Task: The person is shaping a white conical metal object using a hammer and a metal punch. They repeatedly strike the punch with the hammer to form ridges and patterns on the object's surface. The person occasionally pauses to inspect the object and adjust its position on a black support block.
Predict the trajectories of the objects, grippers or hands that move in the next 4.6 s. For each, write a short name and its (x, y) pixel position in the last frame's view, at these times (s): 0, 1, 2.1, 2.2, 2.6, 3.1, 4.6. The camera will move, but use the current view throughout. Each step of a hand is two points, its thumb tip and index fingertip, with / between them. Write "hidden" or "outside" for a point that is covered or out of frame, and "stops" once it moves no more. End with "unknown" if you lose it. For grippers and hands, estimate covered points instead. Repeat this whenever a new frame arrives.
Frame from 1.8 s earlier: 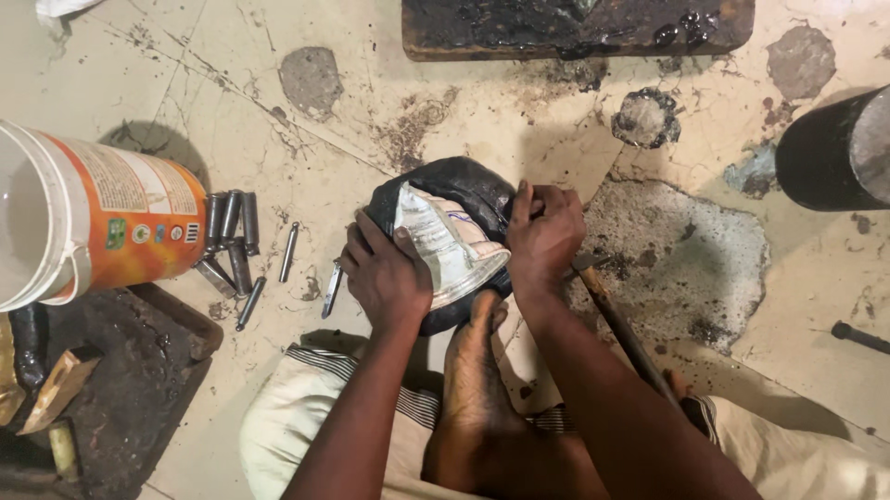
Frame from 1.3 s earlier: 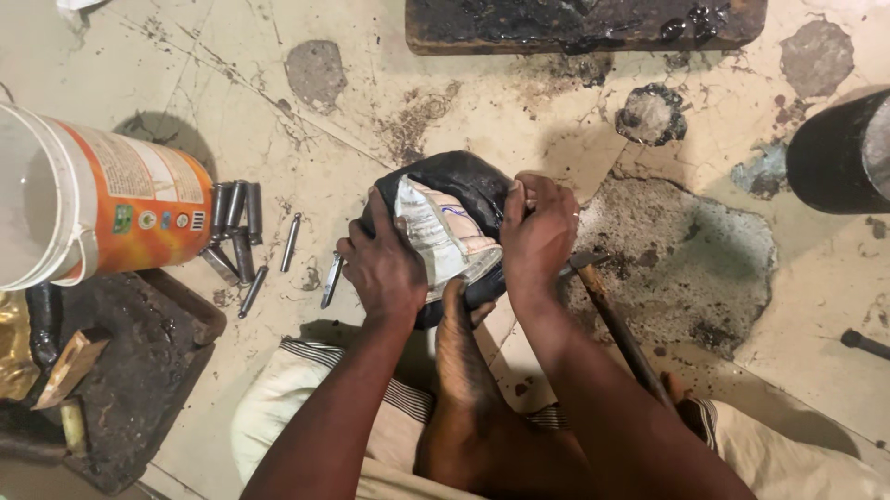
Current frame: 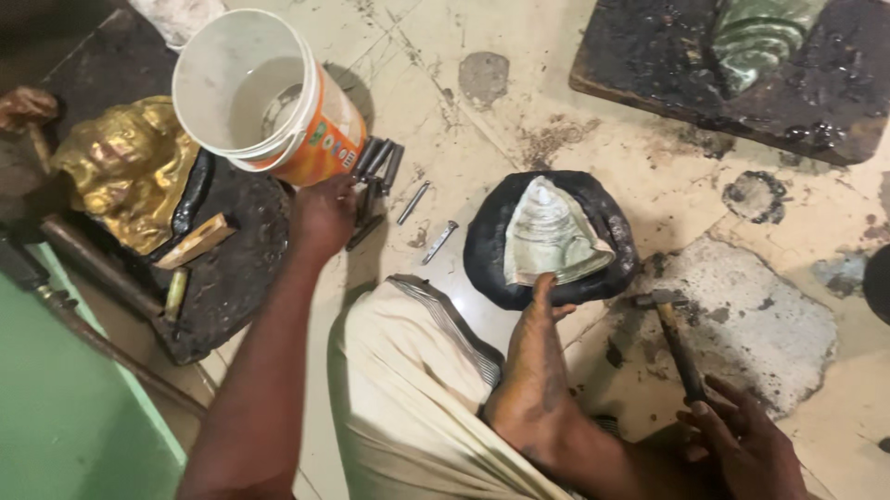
wooden-handled hammer: (681, 354) (671, 339) (602, 314) (643, 314) (581, 312) (615, 320) (598, 309)
steel punch: (366, 232) (521, 237) (541, 251) (550, 245) (540, 253) stops
left hand: (352, 197)/(355, 184) (525, 244)/(526, 231) (534, 253)/(547, 240) (529, 255)/(548, 240) (529, 251)/(549, 238) (533, 254)/(546, 242) (538, 251)/(548, 244)
right hand: (699, 406)/(703, 378) (659, 418)/(691, 372) (604, 407)/(625, 357) (611, 407)/(631, 365) (599, 411)/(615, 357) (605, 404)/(628, 356) (610, 396)/(625, 348)

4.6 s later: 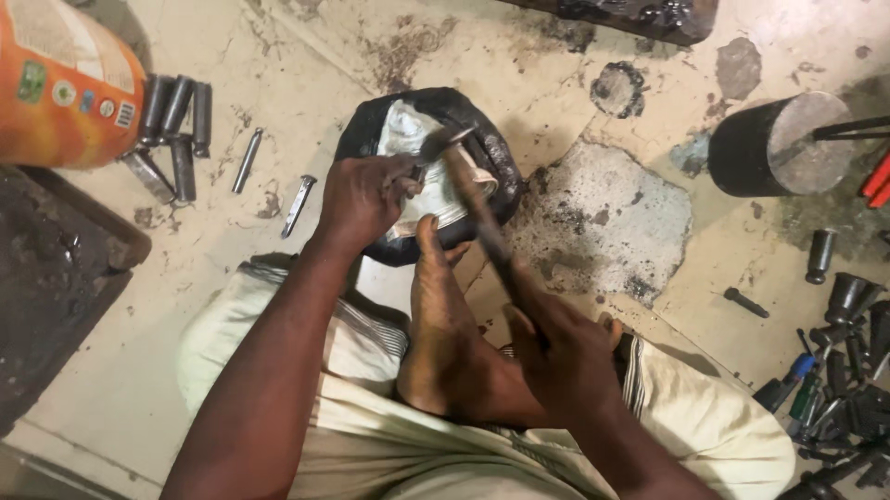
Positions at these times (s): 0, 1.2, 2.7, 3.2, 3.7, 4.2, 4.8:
wooden-handled hammer: (489, 229) (527, 207) (533, 214) (551, 193) (512, 219) (495, 231) (513, 230)
steel punch: (414, 176) (425, 166) (428, 171) (433, 164) (431, 177) (426, 181) (421, 172)
left hand: (409, 171)/(419, 160) (411, 175)/(419, 159) (416, 178)/(420, 173) (420, 178)/(423, 170) (429, 178)/(428, 170) (426, 173)/(430, 164) (416, 164)/(419, 168)
right hand: (515, 315)/(523, 264) (532, 304)/(551, 259) (530, 317)/(536, 267) (543, 305)/(565, 255) (534, 317)/(544, 271) (529, 321)/(535, 262) (540, 327)/(551, 275)

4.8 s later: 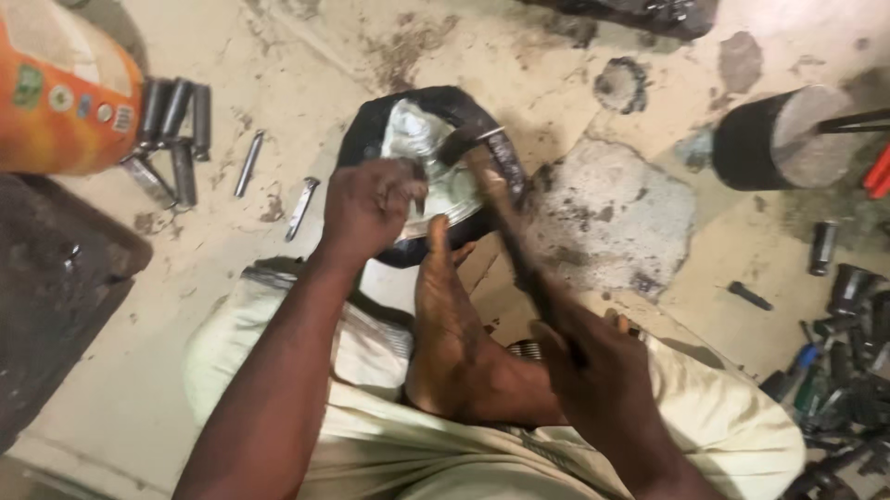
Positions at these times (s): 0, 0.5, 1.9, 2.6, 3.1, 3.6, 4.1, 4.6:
wooden-handled hammer: (512, 233) (593, 248) (584, 210) (497, 227) (521, 223) (556, 202) (533, 317) (546, 312)
steel punch: (417, 178) (418, 165) (436, 158) (430, 174) (443, 168) (437, 165) (323, 104) (316, 142)
left hand: (413, 170)/(416, 174) (417, 176)/(421, 158) (400, 180)/(426, 151) (413, 181)/(429, 158) (403, 176)/(431, 160) (404, 175)/(425, 161) (331, 103)/(333, 97) (321, 155)/(317, 149)
right hand: (542, 329)/(552, 277) (572, 303)/(601, 247) (564, 308)/(587, 253) (517, 307)/(526, 245) (516, 298)/(533, 234) (541, 301)/(558, 254) (562, 367)/(556, 327) (551, 325)/(560, 278)

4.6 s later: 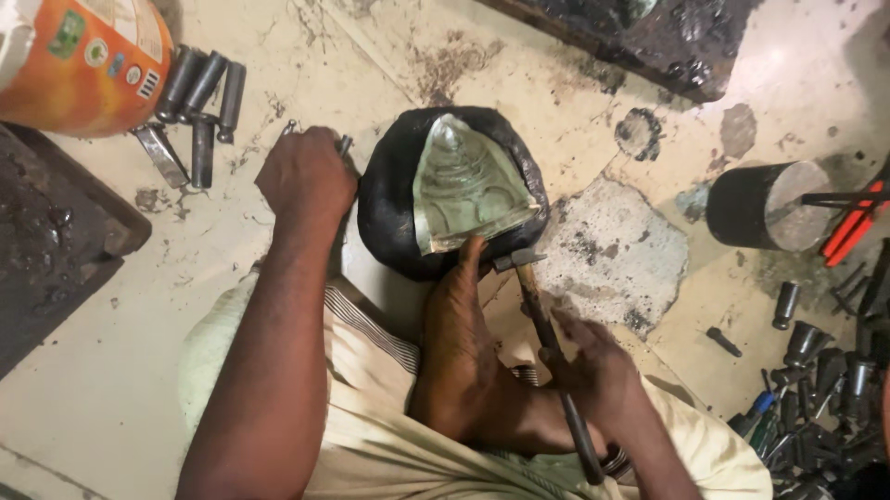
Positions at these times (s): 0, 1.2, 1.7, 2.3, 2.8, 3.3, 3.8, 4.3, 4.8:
white conical metal piece: (469, 187) (461, 220) (459, 207) (438, 189) (431, 168) (424, 177) (428, 193) (426, 189) (402, 219)
wooden-handled hammer: (548, 340) (531, 304) stops
steel punch: (343, 144) (332, 182) stops
left hand: (339, 158)/(334, 151) (533, 200)/(514, 205) (497, 215)/(489, 213) (511, 224)/(505, 192) (507, 210)/(501, 178) (498, 228)/(491, 202) (499, 234)/(505, 196) (473, 260)/(476, 221) (455, 239)/(458, 198)
right hand: (550, 354)/(560, 308) (519, 172)/(523, 140) (505, 164)/(519, 148) (543, 144)/(537, 149) (514, 164)/(521, 171) (516, 174)/(522, 174) (511, 167)/(525, 172) (518, 170)/(529, 175) (518, 163)/(530, 171)

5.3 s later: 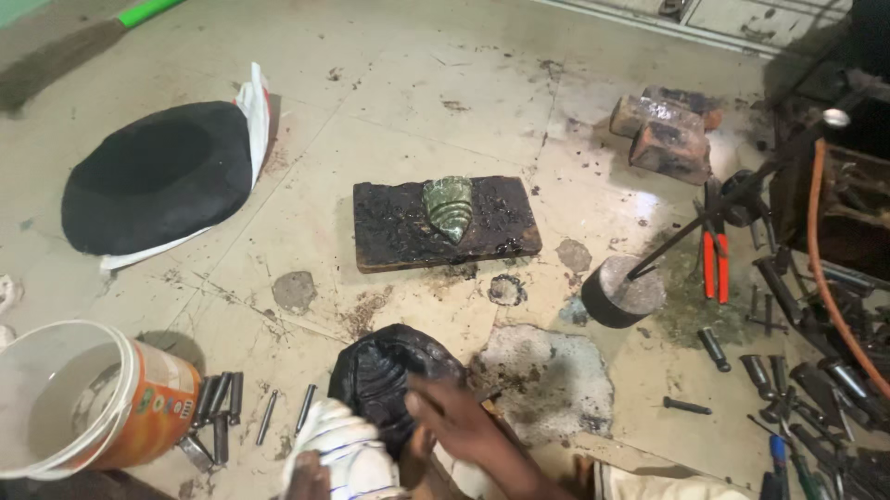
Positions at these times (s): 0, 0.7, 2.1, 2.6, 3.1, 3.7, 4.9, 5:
white conical metal piece: (348, 456) outside outside outside outside outside outside outside
left hand: (367, 427)/(360, 400) outside/(386, 472) outside outside outside outside outside outside
right hand: (418, 405)/(416, 385) (559, 466)/(532, 460) outside outside outside outside/(482, 490) outside outside

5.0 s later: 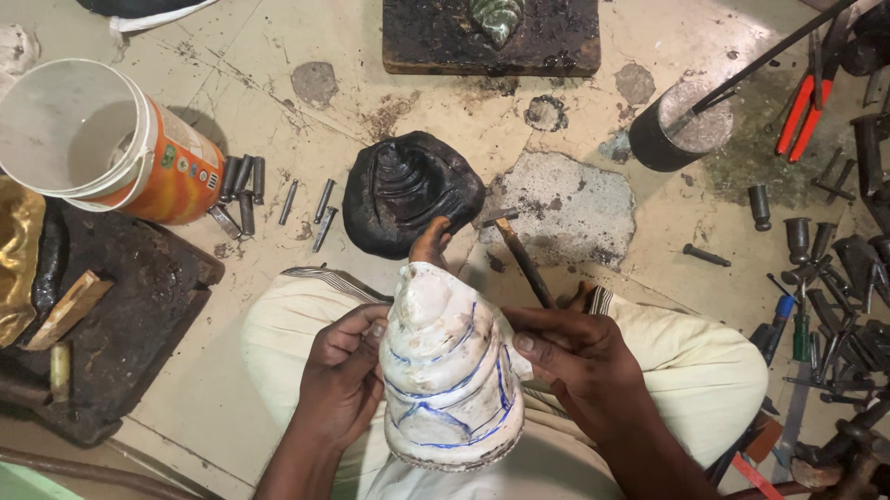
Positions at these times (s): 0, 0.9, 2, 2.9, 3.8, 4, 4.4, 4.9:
white conical metal piece: (451, 371) (445, 379) (445, 371) (447, 387) (453, 384) (456, 384) (458, 370) (488, 275)
left hand: (383, 326)/(400, 315) (428, 337)/(437, 321) (402, 345)/(416, 323) (374, 348)/(391, 336) (379, 354)/(391, 340) (381, 357)/(394, 344) (383, 356)/(402, 343) (478, 300)/(485, 271)
right hand: (524, 343)/(508, 315) (515, 378)/(478, 346) (518, 354)/(499, 327) (517, 350)/(500, 329) (517, 342)/(498, 318) (519, 341)/(501, 318) (511, 326)/(492, 306) (515, 320)/(521, 260)

